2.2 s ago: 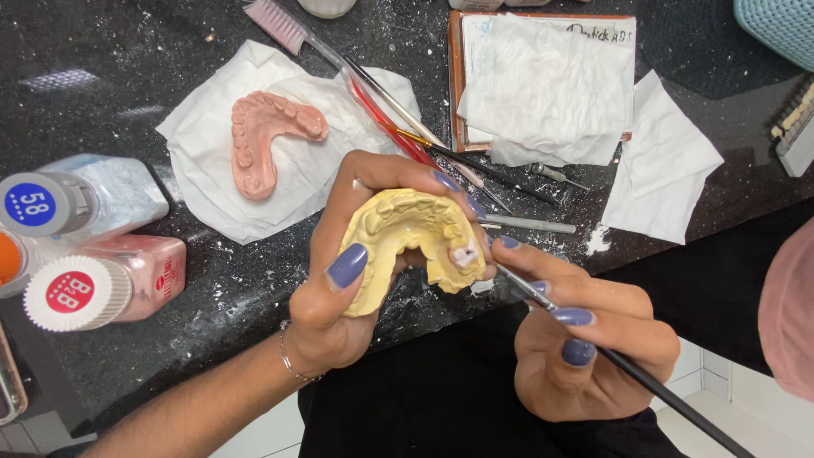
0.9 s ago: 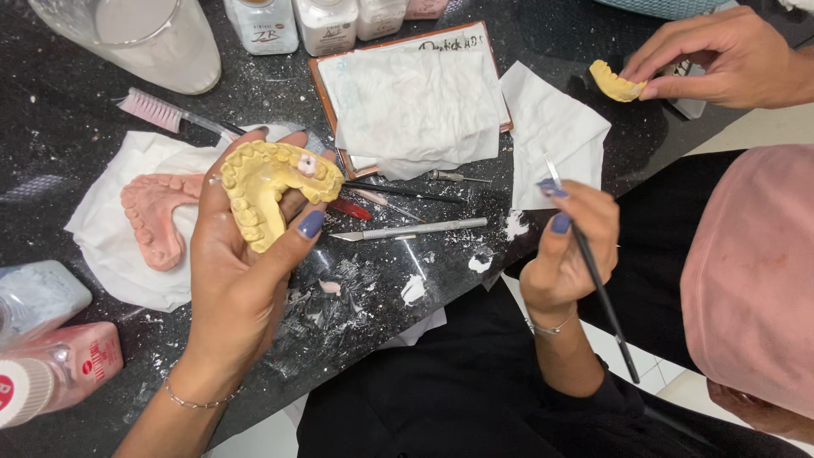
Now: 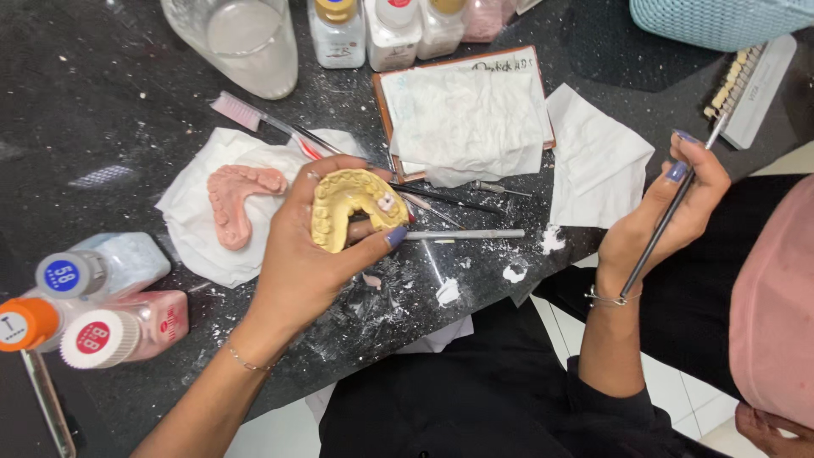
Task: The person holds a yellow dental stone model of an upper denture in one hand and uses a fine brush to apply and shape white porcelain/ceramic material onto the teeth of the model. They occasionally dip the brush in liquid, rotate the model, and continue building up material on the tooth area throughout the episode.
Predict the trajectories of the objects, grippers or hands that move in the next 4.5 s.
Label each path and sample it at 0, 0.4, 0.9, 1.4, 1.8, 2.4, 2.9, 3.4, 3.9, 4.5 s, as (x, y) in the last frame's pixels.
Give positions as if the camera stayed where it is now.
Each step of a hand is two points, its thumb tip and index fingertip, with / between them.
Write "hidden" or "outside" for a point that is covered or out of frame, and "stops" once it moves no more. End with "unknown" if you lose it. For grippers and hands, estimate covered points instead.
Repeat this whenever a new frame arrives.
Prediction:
yellow upper dental stone model: (354, 204) (375, 221) (375, 240) (373, 245) (375, 244) stops
fine brush with long black handle: (674, 204) (578, 296) (553, 329) (534, 340) stops
left hand: (390, 238)/(365, 167) (412, 261)/(382, 179) (415, 276)/(377, 205) (415, 276)/(373, 210) (416, 274)/(372, 211) (416, 273)/(374, 211) (416, 273)/(376, 210) (417, 273)/(376, 211) stops
right hand: (677, 170)/(685, 146) (543, 279)/(544, 243) (501, 315)/(508, 284) (474, 323)/(485, 291) (473, 324)/(479, 292) (472, 324)/(479, 293) (474, 322)/(482, 290) (478, 323)/(485, 293) stops

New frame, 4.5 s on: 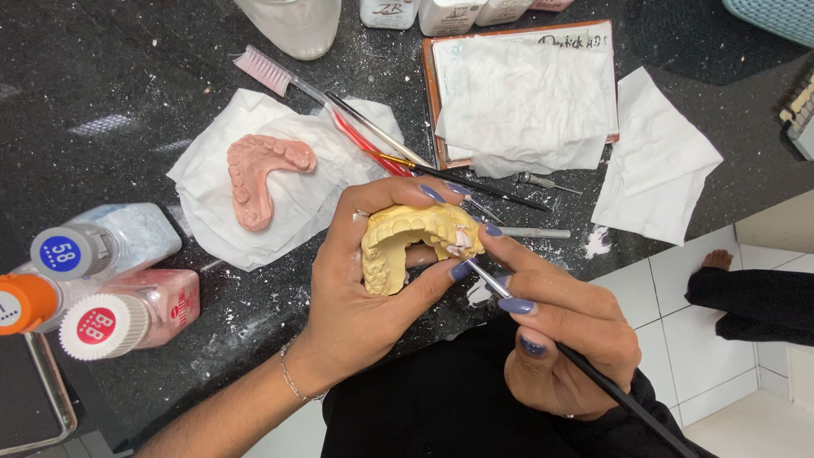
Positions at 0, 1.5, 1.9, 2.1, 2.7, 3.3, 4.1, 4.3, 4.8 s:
fine brush with long black handle: (582, 364) (583, 365) (590, 361) (584, 360) (609, 346) (595, 344) (584, 356) stops
left hand: (458, 272)/(424, 199) (460, 273)/(428, 201) (460, 271)/(430, 196) (461, 273)/(430, 196) (459, 262)/(431, 188) (464, 268)/(443, 189) stops
right hand: (526, 337)/(525, 301) (526, 335)/(528, 301) (533, 335)/(539, 297) (531, 334)/(533, 295) (563, 316)/(574, 282) (539, 297)/(548, 283) (525, 295)/(531, 288) (526, 299)/(532, 293) (531, 305)/(536, 298)

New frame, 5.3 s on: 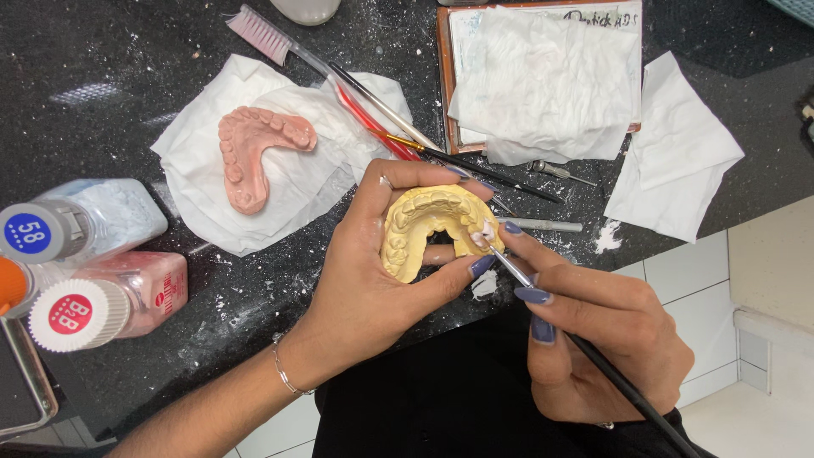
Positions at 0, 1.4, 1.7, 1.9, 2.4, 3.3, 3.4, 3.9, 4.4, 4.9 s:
yellow upper dental stone model: (439, 223) (443, 201) (444, 195) (441, 196) (412, 185) (369, 160) (370, 162) (375, 161) (383, 172) (388, 192)
fine brush with long black handle: (598, 359) hidden hidden outside outside (711, 9) (702, 7) (696, 26) (707, 13) (706, 42)
left hand: (477, 261)/(451, 179) (430, 213)/(451, 157) (397, 172)/(449, 144) (398, 170)/(458, 144) (372, 144)/(444, 139) (344, 121)/(397, 116) (346, 121)/(400, 117) (349, 123)/(401, 120) (353, 130)/(407, 125) (353, 137)/(436, 154)

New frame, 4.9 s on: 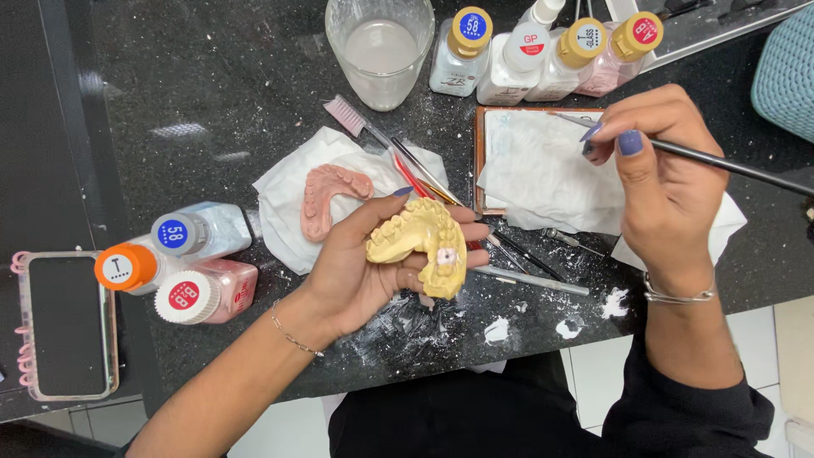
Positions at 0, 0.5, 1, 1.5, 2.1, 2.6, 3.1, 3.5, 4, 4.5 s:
yellow upper dental stone model: (422, 239) (436, 259) (437, 269) (443, 273) (456, 336) (447, 328) (448, 308) (426, 255) (423, 257) (427, 278)
fine brush with long black handle: (687, 153) (630, 171) (632, 167) (647, 119) (668, 55) (731, 285) (681, 320) (697, 311) (645, 171) (613, 265)
left hand: (400, 192)/(465, 213) (416, 220)/(463, 229) (419, 230)/(464, 244) (433, 229)/(481, 250) (466, 290)/(502, 328) (451, 289)/(494, 317) (446, 263)/(496, 291) (405, 218)/(462, 212) (406, 218)/(449, 202) (408, 244)/(449, 210)
right hand: (608, 137)/(600, 138) (562, 241)/(542, 242) (559, 211)/(543, 203) (586, 74)/(590, 93) (643, 94)/(640, 86) (697, 270)/(705, 256) (681, 298)/(667, 291) (644, 290)/(666, 260) (561, 208)/(529, 205) (538, 307)/(524, 301)

